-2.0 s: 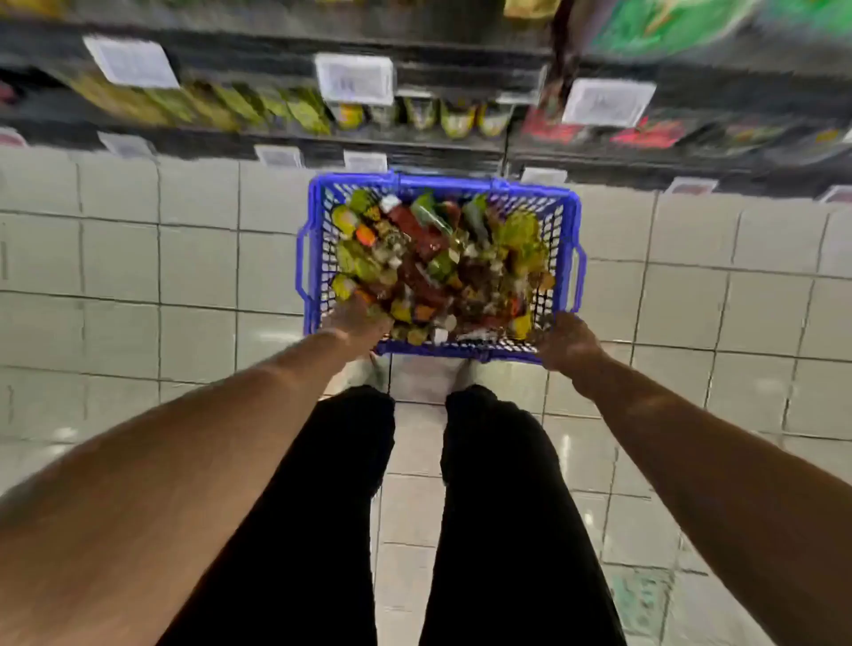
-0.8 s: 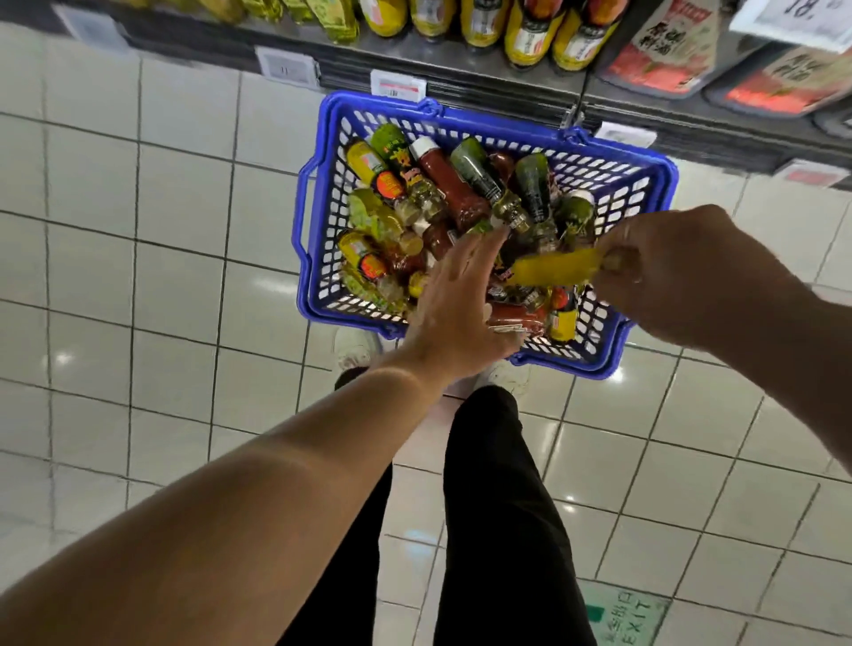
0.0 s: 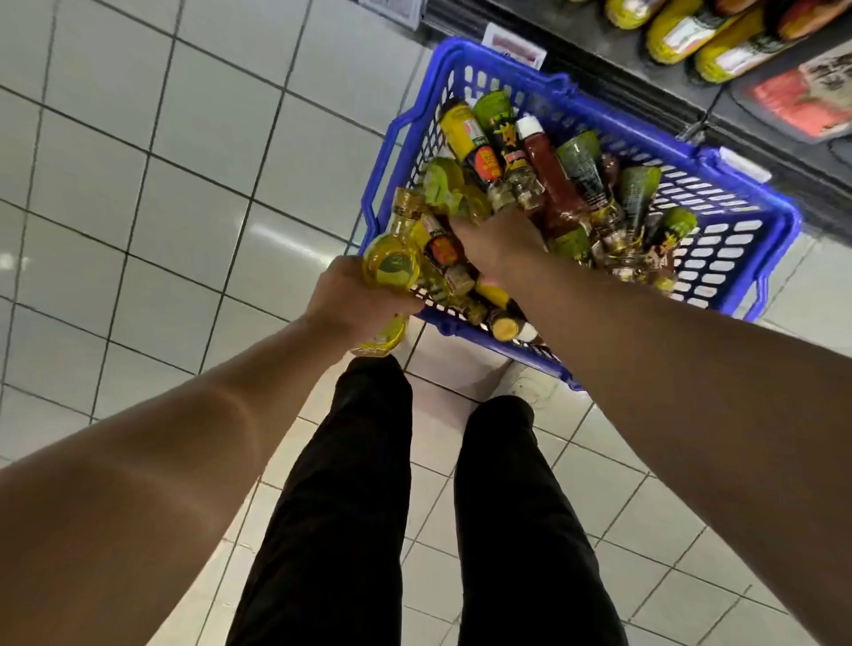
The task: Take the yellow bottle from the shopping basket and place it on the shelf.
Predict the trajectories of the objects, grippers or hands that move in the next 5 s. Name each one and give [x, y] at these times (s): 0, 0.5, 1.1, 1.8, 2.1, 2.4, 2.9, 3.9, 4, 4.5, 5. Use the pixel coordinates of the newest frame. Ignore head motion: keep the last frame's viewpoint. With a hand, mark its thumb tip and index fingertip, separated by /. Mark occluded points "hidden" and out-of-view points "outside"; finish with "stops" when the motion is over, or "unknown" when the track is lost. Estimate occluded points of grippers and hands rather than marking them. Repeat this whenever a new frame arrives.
yellow gourd-shaped oil bottle: [390, 273] [343, 249] hidden hidden hidden hidden hidden hidden hidden hidden hidden
yellow gourd-shaped oil bottle: [454, 192] [494, 205] hidden hidden hidden hidden hidden hidden hidden hidden hidden
left hand: [421, 303]/[397, 285] [401, 292]/[386, 261] unknown
right hand: [452, 212]/[488, 226] [540, 197]/[560, 247] unknown

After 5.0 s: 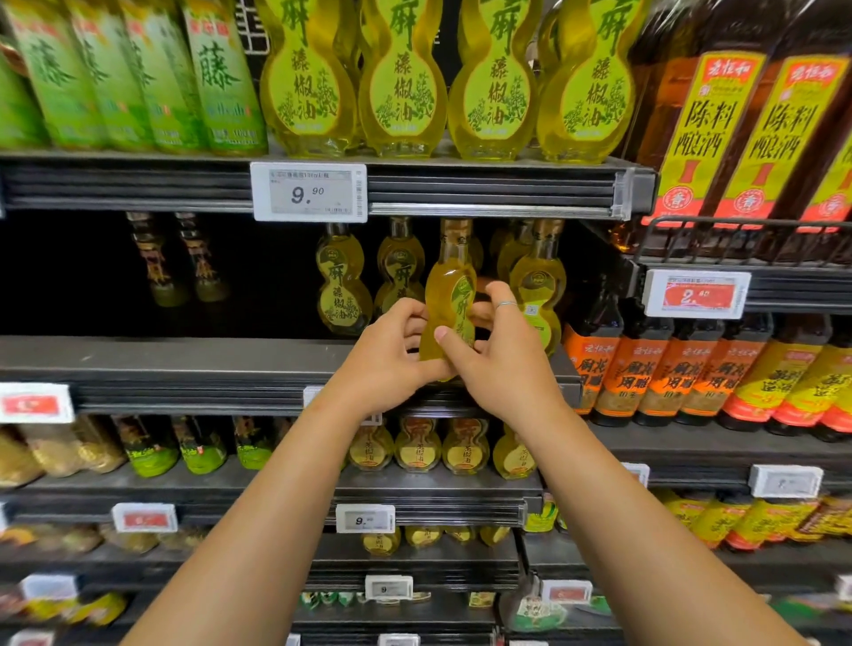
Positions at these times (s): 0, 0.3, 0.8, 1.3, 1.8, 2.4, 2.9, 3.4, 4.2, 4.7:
yellow gourd-shaped oil bottle: [537, 290] [537, 290] [533, 296] [543, 295] [541, 294] [534, 304] [541, 296] [531, 292] [508, 307] hidden
left hand: [463, 364]/[443, 319] [454, 355]/[450, 318] [449, 339]/[429, 313] [541, 338]/[520, 303] [551, 338]/[530, 320] [457, 332]/[413, 303] [448, 331]/[428, 318] [459, 333]/[436, 317] [375, 461]/[382, 451] outside
right hand: [437, 327]/[471, 286] [448, 344]/[482, 288] [525, 350]/[546, 321] [525, 344]/[555, 303] [531, 367]/[534, 335] [518, 350]/[538, 309] [529, 338]/[549, 302] [523, 334]/[543, 297] [566, 501]/[574, 477] outside

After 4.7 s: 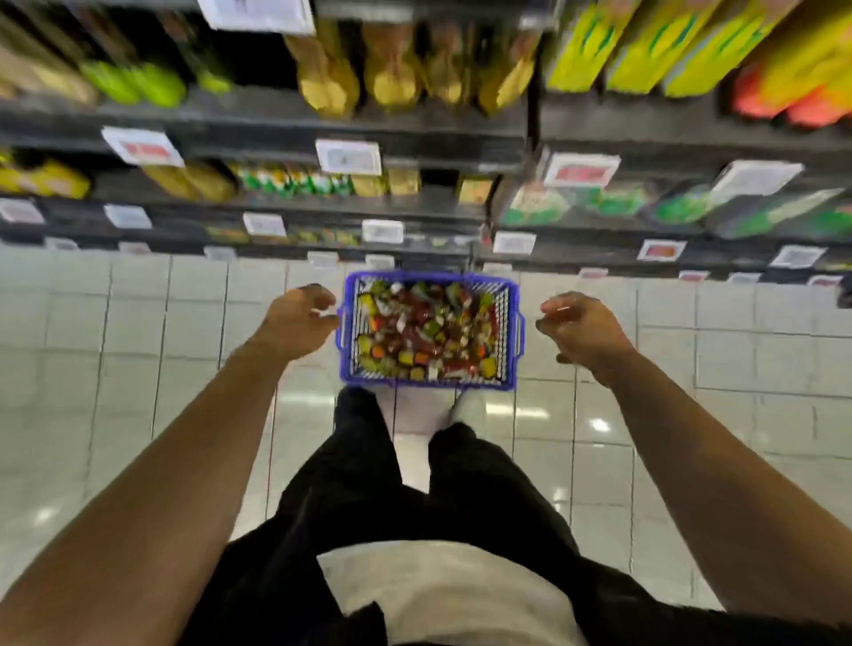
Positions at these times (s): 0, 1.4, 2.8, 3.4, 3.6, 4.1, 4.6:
yellow gourd-shaped oil bottle: hidden hidden [413, 345] [436, 332] [441, 331] [424, 300] [414, 307]
left hand: [336, 323]/[332, 310] [379, 356]/[378, 357] [373, 352]/[365, 349] [387, 349]/[377, 340] [427, 349]/[419, 310] [424, 333]/[424, 319] [416, 342]/[416, 327]
right hand: [538, 324]/[541, 315] [385, 377]/[398, 368] [423, 344]/[435, 358] [448, 331]/[457, 343] [452, 329]/[462, 338] [495, 314]/[490, 317] [491, 335]/[485, 317]

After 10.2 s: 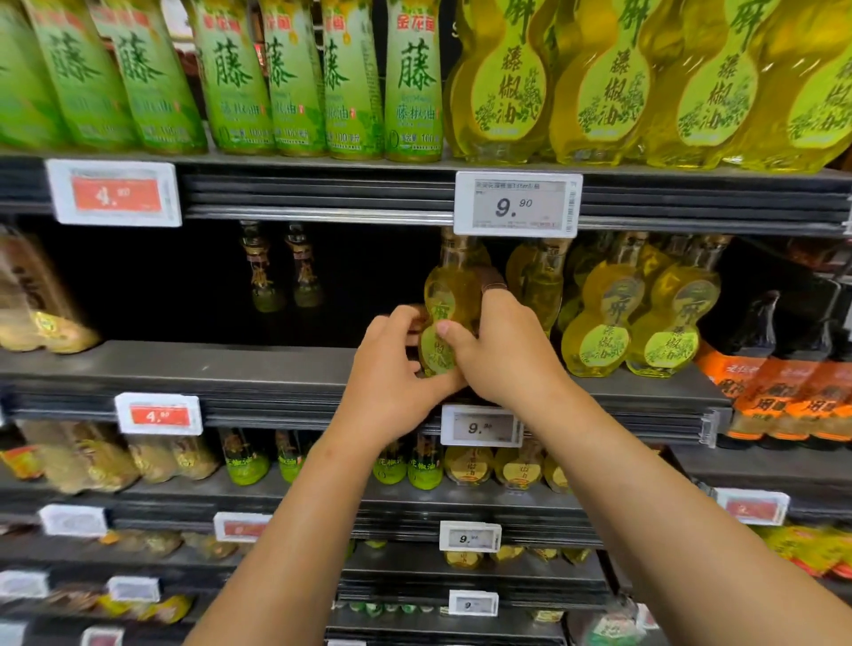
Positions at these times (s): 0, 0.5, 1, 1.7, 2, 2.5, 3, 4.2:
yellow gourd-shaped oil bottle: [676, 310] [676, 310] [676, 310] [676, 310] [676, 310] [676, 310] [676, 310] [691, 293]
yellow gourd-shaped oil bottle: [450, 306] [454, 311] [461, 305] stops
yellow gourd-shaped oil bottle: [539, 286] [539, 286] [537, 308] [539, 312] [538, 313] [555, 317] [537, 311] [536, 301]
left hand: [471, 369]/[440, 317] [451, 349]/[435, 316] [451, 338]/[426, 309] [527, 358]/[509, 313] [528, 342]/[500, 306] [532, 358]/[535, 331] [480, 345]/[435, 305] [474, 340]/[433, 321]
right hand: [439, 318]/[465, 323] [461, 368]/[487, 303] [500, 350]/[540, 335] [527, 357]/[550, 322] [533, 358]/[552, 319] [522, 378]/[538, 322] [543, 361]/[558, 327] [590, 315]/[636, 316]

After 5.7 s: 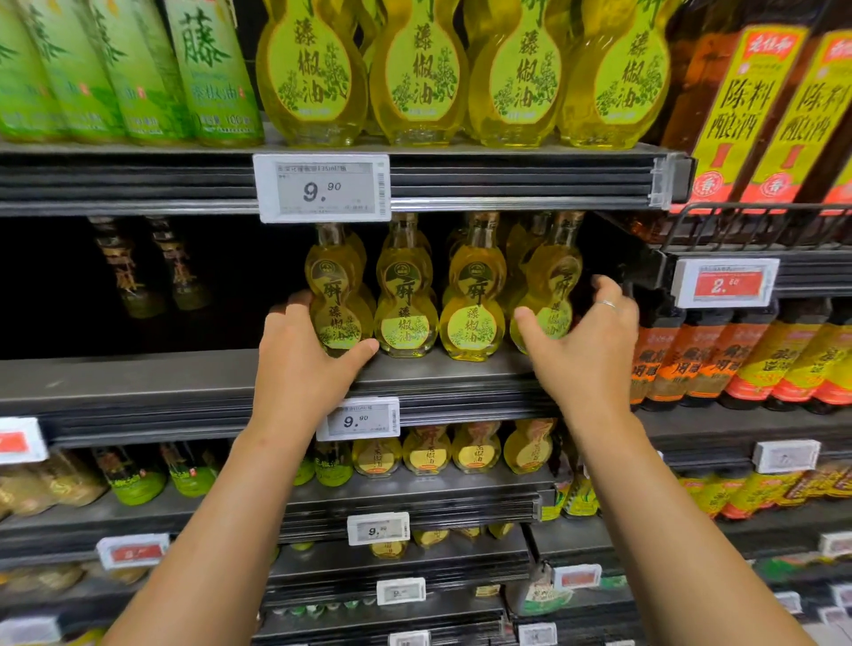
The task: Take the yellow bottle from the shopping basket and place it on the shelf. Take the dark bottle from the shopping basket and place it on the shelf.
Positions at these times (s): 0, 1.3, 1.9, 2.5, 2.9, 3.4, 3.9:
left hand: [378, 340]/[313, 302] [389, 335]/[320, 309] [303, 451]/[305, 448] outside outside outside outside
right hand: [520, 310]/[593, 280] [502, 324]/[574, 292] [542, 415]/[559, 389] outside outside outside outside

